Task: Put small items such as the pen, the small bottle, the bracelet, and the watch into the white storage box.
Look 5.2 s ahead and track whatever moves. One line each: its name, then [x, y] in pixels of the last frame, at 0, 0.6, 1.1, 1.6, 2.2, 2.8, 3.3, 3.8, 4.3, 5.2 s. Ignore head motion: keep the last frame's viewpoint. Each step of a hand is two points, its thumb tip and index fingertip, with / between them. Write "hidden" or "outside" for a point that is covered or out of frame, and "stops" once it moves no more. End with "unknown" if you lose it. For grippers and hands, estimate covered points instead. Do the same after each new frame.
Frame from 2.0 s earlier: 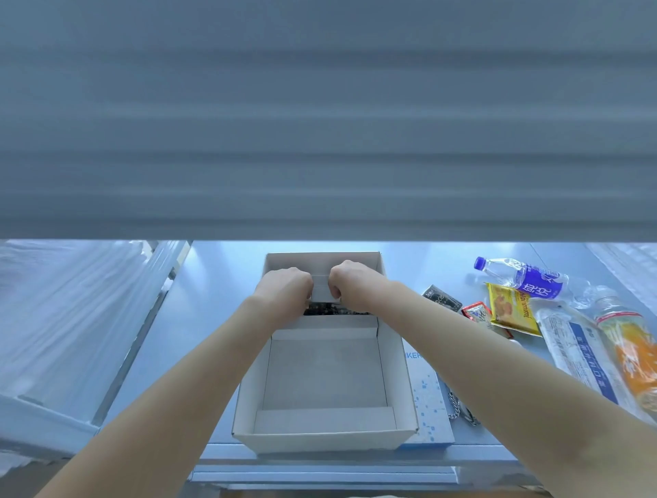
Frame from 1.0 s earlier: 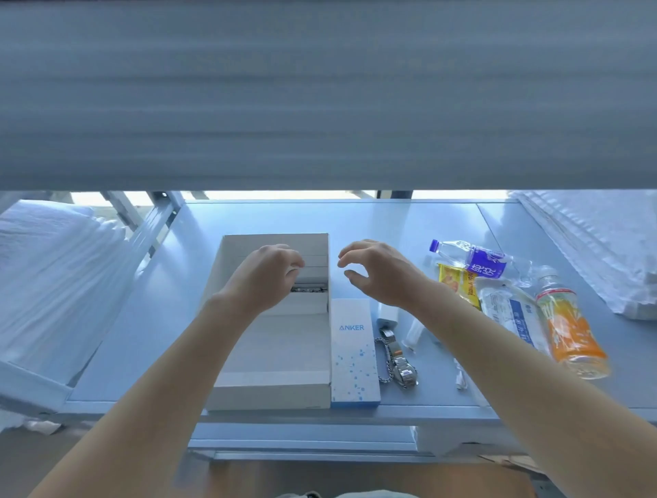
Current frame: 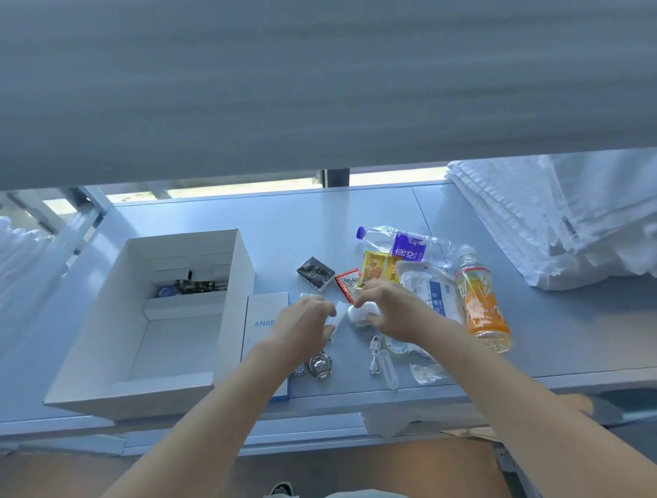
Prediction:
small white sachet: [338, 316] [340, 313] [343, 298] [259, 268] [164, 278] [172, 284] [211, 279] hidden hidden hidden
coiled white cable: [375, 355] [374, 360] [364, 338] [297, 279] [190, 266] [209, 274] hidden hidden hidden hidden
left hand: [331, 321]/[334, 309] [342, 327]/[336, 314] [331, 311]/[333, 300] [243, 283]/[245, 272] [141, 292]/[145, 278] [137, 291]/[151, 282] [184, 277]/[194, 273] [212, 281]/[222, 285] [212, 281]/[223, 275] [291, 350]/[301, 338]
right hand: [371, 315]/[358, 311] [394, 343]/[367, 346] [382, 333]/[370, 336] [310, 283]/[302, 280] [206, 263]/[197, 265] [221, 269]/[211, 270] [233, 267]/[227, 267] [293, 285]/[281, 283] [316, 306]/[304, 303] [390, 362]/[376, 360]

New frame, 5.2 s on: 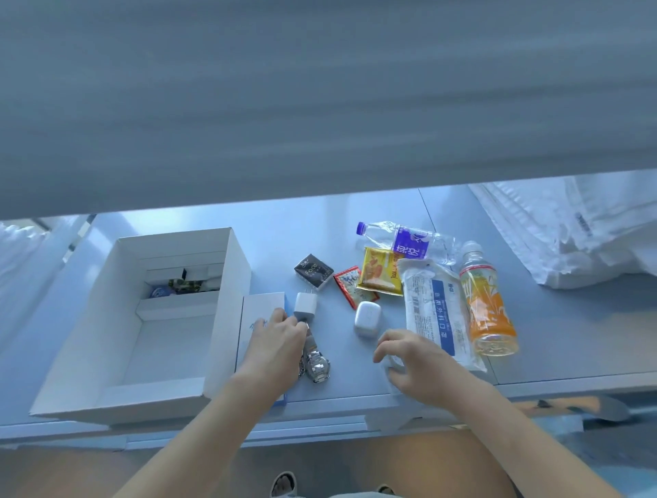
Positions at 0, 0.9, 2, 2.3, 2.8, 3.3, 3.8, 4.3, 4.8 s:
silver chain bracelet: [303, 365] [308, 334] [192, 313] [190, 318] [175, 325] [125, 335] [125, 332] [146, 316] [200, 285]
small translucent plastic tube: [391, 376] [364, 343] [227, 329] [222, 325] [202, 308] [151, 283] [149, 291] hidden hidden
left hand: [288, 353]/[298, 340] [293, 314]/[309, 314] [189, 317]/[187, 300] [197, 334]/[196, 303] [166, 330]/[164, 317] [115, 343]/[111, 334] [113, 343]/[110, 334] [135, 321]/[131, 312] [185, 280]/[189, 278]
right hand: [390, 366]/[375, 364] [367, 348]/[362, 338] [226, 336]/[220, 325] [226, 333]/[219, 322] [204, 316]/[198, 307] [145, 282]/[157, 281] [168, 290]/[166, 295] [195, 285]/[182, 296] [228, 297]/[215, 296]

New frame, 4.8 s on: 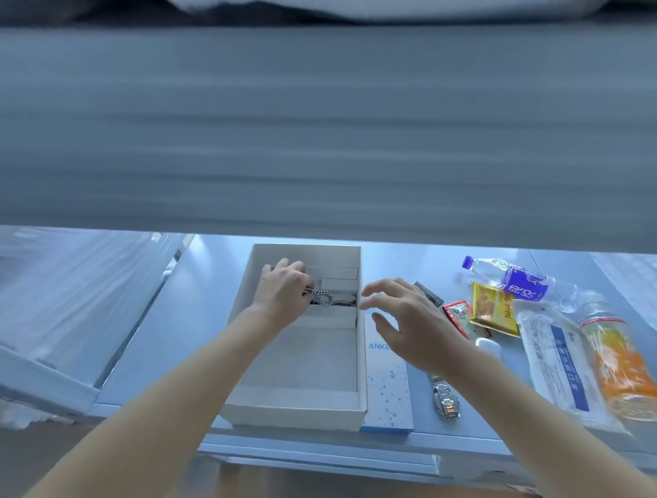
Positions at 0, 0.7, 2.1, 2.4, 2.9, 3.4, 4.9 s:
yellow snack packet: [495, 308] [495, 308] [495, 308] [495, 308] [495, 308] [506, 306] [435, 320]
left hand: [311, 290]/[312, 290] [311, 297]/[307, 299] [461, 329]/[462, 317] [486, 349]/[478, 327] [490, 324]/[482, 319] [509, 324]/[498, 305] [415, 339]/[426, 312]
right hand: [380, 315]/[365, 312] [384, 329]/[369, 327] [519, 345]/[508, 343] [545, 356]/[529, 349] [559, 365]/[545, 356] [578, 367]/[563, 358] [456, 325]/[417, 272]

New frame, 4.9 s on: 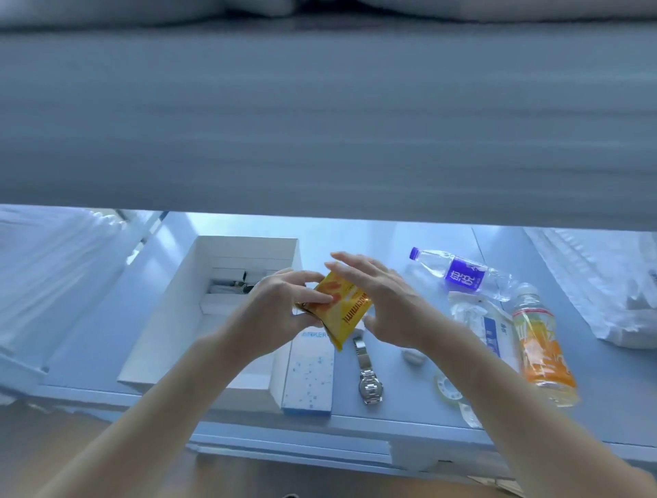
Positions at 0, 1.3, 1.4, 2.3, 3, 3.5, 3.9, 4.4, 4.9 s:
yellow snack packet: [340, 306] [240, 333] [246, 333] [262, 345] [259, 352] stops
silver metal wristwatch: [370, 384] [370, 384] [370, 384] [370, 384] [370, 384] [370, 384] [372, 360] [388, 351] [375, 343]
left hand: [323, 323]/[333, 298] [229, 337]/[234, 332] [239, 337]/[242, 332] [243, 348]/[260, 346] [318, 308]/[332, 284] [372, 378]/[384, 354] [369, 399]/[378, 386] [378, 365]/[387, 363] [378, 349]/[389, 332]
right hand: [371, 313]/[330, 261] [253, 323]/[249, 296] [254, 328]/[253, 298] [267, 344]/[268, 305] [378, 330]/[378, 296] [414, 360]/[410, 328] [420, 377]/[411, 350] [413, 379]/[400, 350] [370, 350]/[369, 331]

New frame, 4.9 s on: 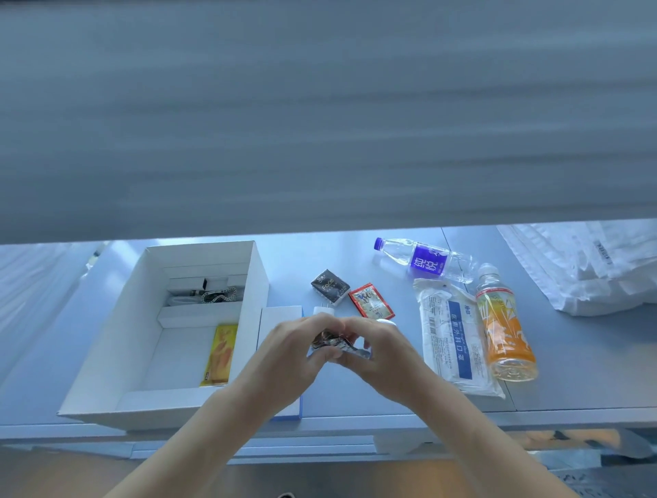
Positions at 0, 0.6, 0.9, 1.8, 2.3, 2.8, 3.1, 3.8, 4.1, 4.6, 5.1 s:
silver metal wristwatch: [334, 342] [309, 311] [272, 300] [165, 338] [160, 338] [154, 342] [154, 352] [151, 349] [151, 347] [155, 355] [155, 355]
left hand: [336, 348]/[346, 330] [302, 345]/[303, 316] [248, 334]/[253, 311] [141, 361]/[155, 357] [154, 377]/[156, 380] [153, 385]/[146, 383] [121, 388]/[128, 383] [117, 386]/[113, 394] [131, 385]/[126, 389] [162, 342]/[180, 327] [296, 315]/[311, 289]
right hand: [329, 350]/[327, 330] [302, 321]/[309, 312] [271, 291]/[273, 305] [167, 331]/[178, 334] [179, 327]/[171, 314] [200, 352]/[159, 344] [200, 348]/[162, 344] [199, 348]/[165, 347] [193, 352]/[165, 342] [222, 323]/[204, 294] [355, 307]/[353, 275]

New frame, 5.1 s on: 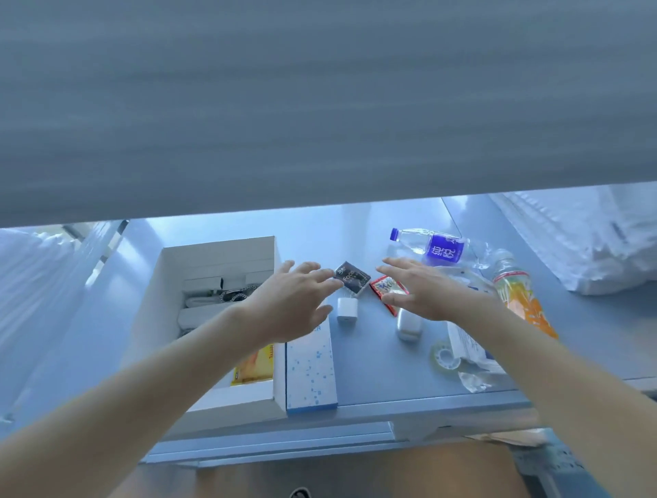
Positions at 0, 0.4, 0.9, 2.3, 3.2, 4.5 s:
small black box: [352, 277] [357, 281] [356, 282] [276, 277] [205, 367] [193, 378]
small red-edged snack packet: [389, 294] [389, 292] [386, 287] [328, 254] [212, 306] [200, 344]
left hand: [331, 304]/[342, 279] [339, 283]/[356, 270] [338, 280]/[358, 265] [267, 291]/[271, 254] [177, 380]/[176, 370] [136, 365]/[150, 368]
right hand: [383, 295]/[377, 265] [391, 298]/[394, 282] [385, 304]/[394, 284] [333, 274]/[327, 233] [217, 325]/[202, 286] [224, 347]/[214, 340]

